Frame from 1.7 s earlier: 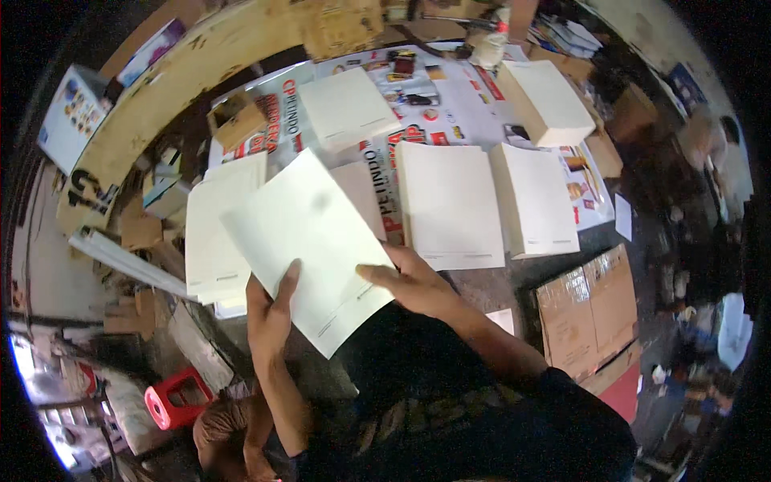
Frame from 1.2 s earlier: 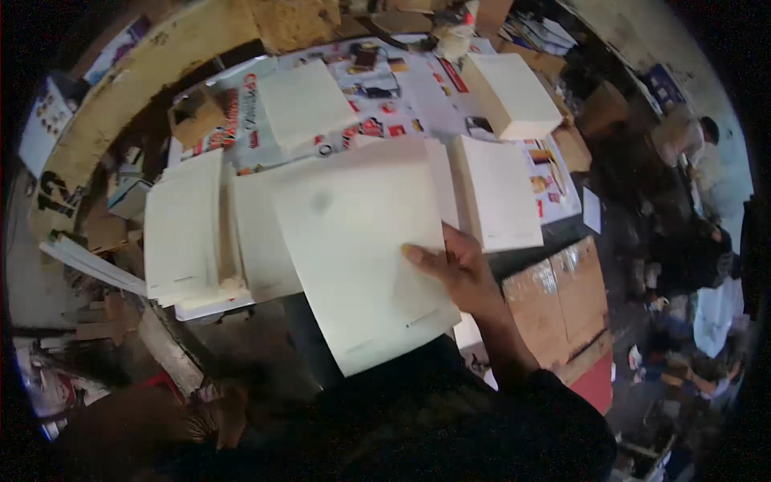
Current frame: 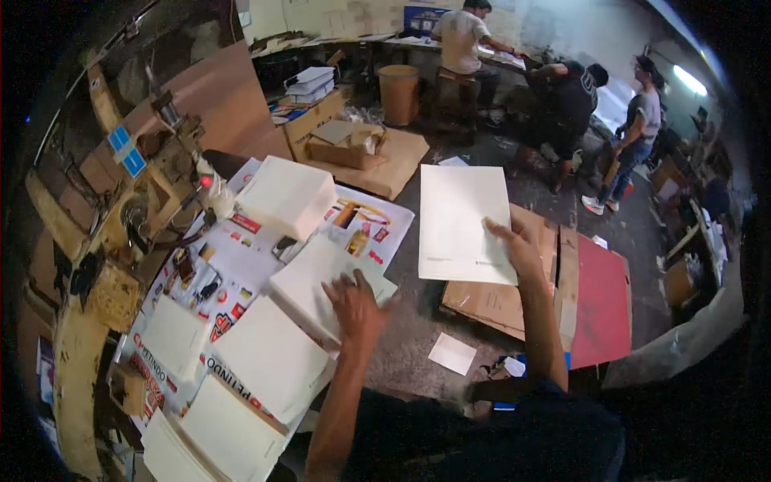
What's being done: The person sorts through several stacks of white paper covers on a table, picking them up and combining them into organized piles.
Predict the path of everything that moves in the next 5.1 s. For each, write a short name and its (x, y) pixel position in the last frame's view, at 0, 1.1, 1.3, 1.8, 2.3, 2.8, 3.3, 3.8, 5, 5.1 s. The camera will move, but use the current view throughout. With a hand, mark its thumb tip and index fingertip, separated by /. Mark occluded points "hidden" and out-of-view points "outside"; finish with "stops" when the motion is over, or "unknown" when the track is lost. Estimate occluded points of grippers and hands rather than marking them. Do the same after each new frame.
bunch of white paper covers: (465, 224) (347, 279) (330, 287) (289, 336) (229, 435) (183, 469) (178, 474) stops
bunch of white paper covers: hidden hidden hidden hidden hidden (328, 289) (335, 286) (311, 307) (239, 410) (236, 425)
left hand: (384, 286)/(353, 267) (278, 393)/(272, 394) (270, 435)/(243, 419) (229, 467)/(237, 475) (215, 466)/(210, 463) outside (338, 372)/(292, 348) (279, 428)/(244, 408) (218, 465)/(215, 458) (221, 467)/(217, 460)
right hand: (490, 217)/(487, 208) (358, 262)/(348, 249) (337, 276)/(330, 254) (293, 329)/(281, 310) (242, 432)/(222, 415) (346, 278)/(346, 257) (375, 273)/(374, 257) (341, 288)/(335, 270) (250, 418)/(237, 403) (261, 418)/(247, 401)

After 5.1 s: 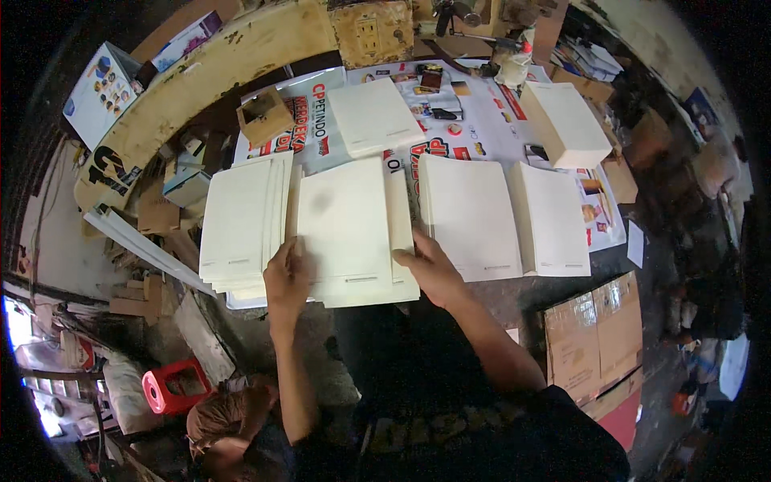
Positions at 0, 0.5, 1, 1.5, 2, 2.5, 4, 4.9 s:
bunch of white paper covers: (352, 231) (312, 232) (593, 213) (622, 247) (553, 227) (476, 210) (266, 207) (239, 219)
left hand: (297, 252)/(297, 243) (296, 254)/(269, 229) (532, 214)/(531, 193) (570, 251)/(552, 244) (478, 255)/(470, 255) (375, 284)/(371, 261) (229, 238)/(215, 225) (499, 265)/(488, 252)
right hand: (392, 250)/(390, 224) (371, 249)/(356, 228) (604, 243)/(604, 237) (635, 263)/(633, 260) (571, 237)/(569, 227) (514, 205)/(505, 203) (382, 252)/(373, 229) (588, 239)/(594, 234)

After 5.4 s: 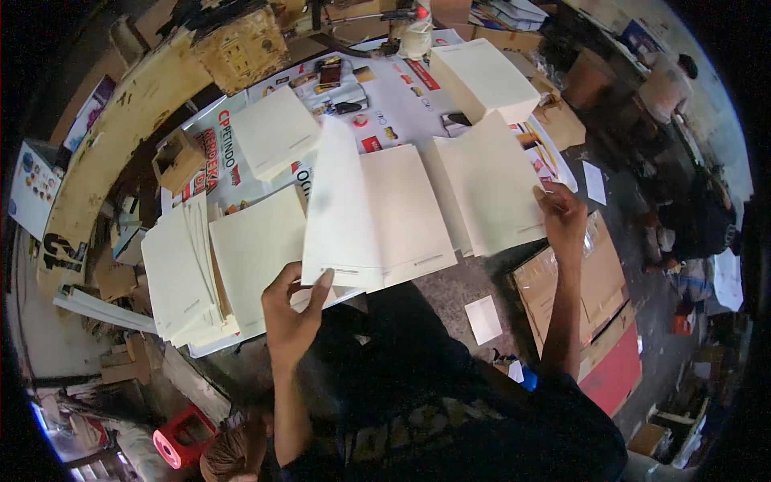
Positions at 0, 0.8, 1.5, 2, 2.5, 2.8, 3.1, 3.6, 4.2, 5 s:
bunch of white paper covers: (492, 184) (398, 210) (265, 281) (526, 182) (579, 199) (513, 184) (493, 193) (397, 207) (273, 268) (177, 271)
left hand: (328, 271)/(324, 265) (280, 306)/(278, 307) (242, 308)/(206, 287) (441, 179)/(436, 169) (509, 215)/(493, 211) (442, 268)/(426, 234) (386, 243)/(378, 251) (310, 305)/(300, 296) (239, 296)/(239, 290) (163, 287)/(151, 278)
right hand: (540, 188)/(541, 181) (435, 196)/(430, 185) (310, 267)/(298, 234) (547, 211)/(544, 198) (600, 214)/(598, 204) (546, 193)/(544, 181) (524, 189)/(526, 174) (451, 190)/(442, 180) (314, 254)/(317, 229) (506, 191)/(520, 183)

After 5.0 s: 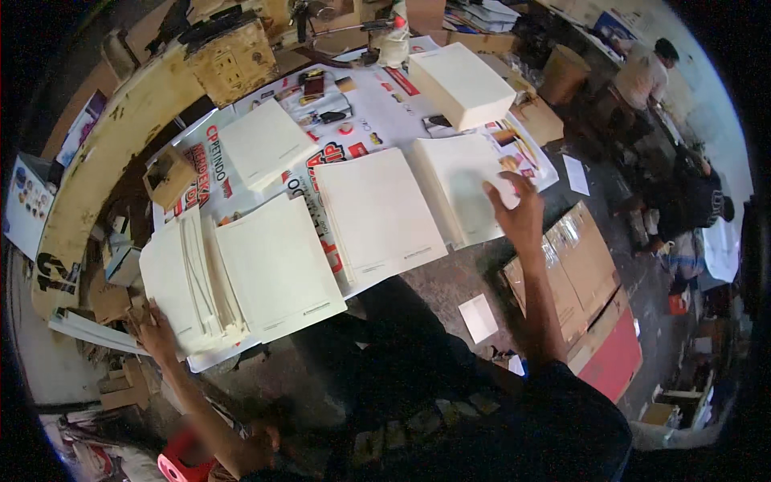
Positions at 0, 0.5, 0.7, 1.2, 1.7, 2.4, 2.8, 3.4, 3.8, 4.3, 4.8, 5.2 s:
bunch of white paper covers: (467, 188) (476, 187) (488, 187) (509, 154) (398, 208) (288, 258) (255, 277) (574, 148) (548, 176) (477, 191) (471, 184) (393, 212)
left hand: (158, 304)/(146, 296) (421, 249)/(403, 217) (420, 254)/(400, 240) (373, 245)/(366, 242) (361, 298)/(333, 261) (236, 313)/(227, 295) (237, 313)/(197, 299) (511, 210)/(505, 185) (497, 206)/(481, 202) (434, 269)/(411, 236) (364, 267)/(349, 252) (314, 317)/(302, 305)
right hand: (490, 184)/(503, 175) (517, 190)/(521, 179) (524, 190)/(524, 173) (552, 162)/(550, 144) (446, 205)/(441, 185) (317, 244)/(327, 216) (311, 265)/(302, 240) (602, 185)/(602, 171) (580, 195)/(578, 186) (520, 179)/(507, 179) (503, 190)/(500, 166) (433, 198)/(427, 185)

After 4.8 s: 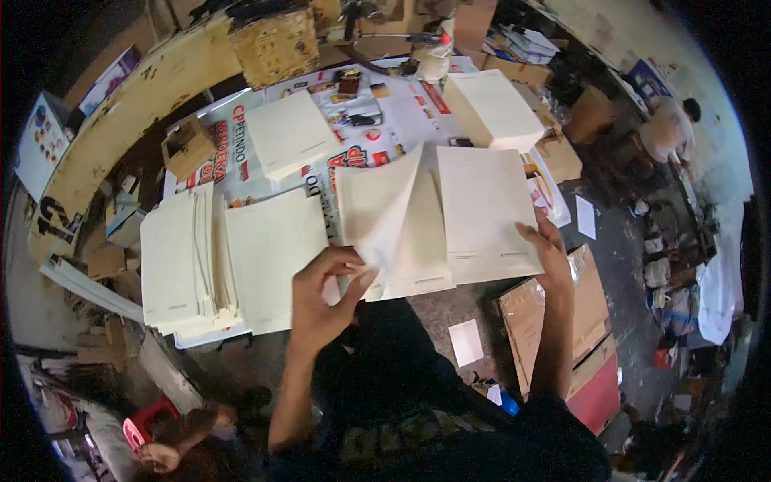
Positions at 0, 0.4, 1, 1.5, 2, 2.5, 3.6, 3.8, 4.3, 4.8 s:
bunch of white paper covers: (488, 213) (410, 226) (289, 261) (196, 257) (182, 264) (180, 256) stops
bunch of white paper covers: hidden hidden hidden hidden hidden (480, 217) (491, 218) (484, 215) (482, 218) (401, 230)
left hand: (373, 277)/(361, 260) (312, 315)/(302, 301) (258, 298)/(249, 280) (185, 276)/(171, 255) (167, 263)/(150, 268) (173, 264)/(153, 266) (245, 231)/(242, 204) (435, 268)/(430, 254) (338, 271)/(334, 264) (317, 309)/(311, 286)
right hand: (518, 225)/(519, 201) (450, 221)/(446, 207) (324, 261)/(334, 225) (294, 293)/(287, 264) (306, 385)/(303, 379) (293, 392)/(294, 386) (520, 221)/(536, 209) (516, 227)/(531, 217) (514, 225)/(518, 207) (436, 221)/(430, 217)

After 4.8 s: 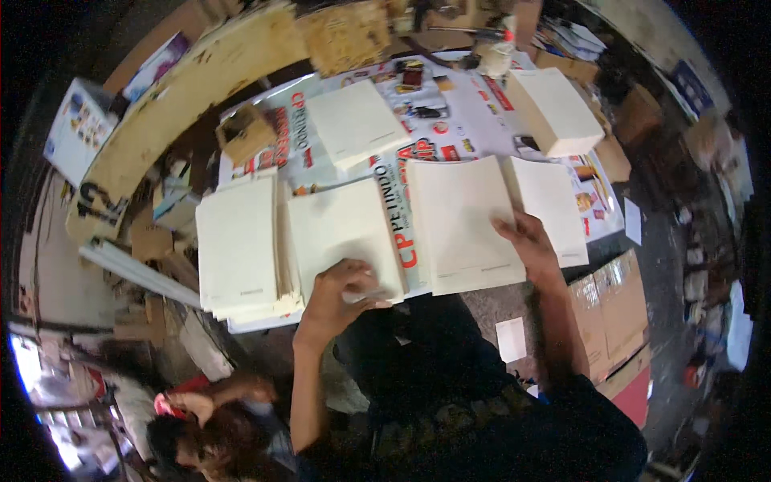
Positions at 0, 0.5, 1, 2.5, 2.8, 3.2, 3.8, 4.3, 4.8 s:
bunch of white paper covers: (465, 224) (468, 222) (424, 222) (615, 230) (548, 214) (538, 205) (469, 217) (336, 245) (246, 217)
left hand: (380, 299)/(375, 276) (357, 286)/(352, 289) (249, 292)/(272, 275) (571, 236)/(557, 234) (499, 282)/(491, 245) (417, 249)/(403, 245) (310, 282)/(314, 288) (301, 263)/(293, 258) (224, 248)/(208, 238)
right hand: (499, 217)/(492, 213) (494, 221)/(491, 207) (457, 222)/(463, 208) (635, 246)/(631, 235) (582, 219)/(580, 205) (564, 210)/(561, 195) (499, 219)/(495, 202) (380, 234)/(369, 224) (347, 285)/(336, 257)

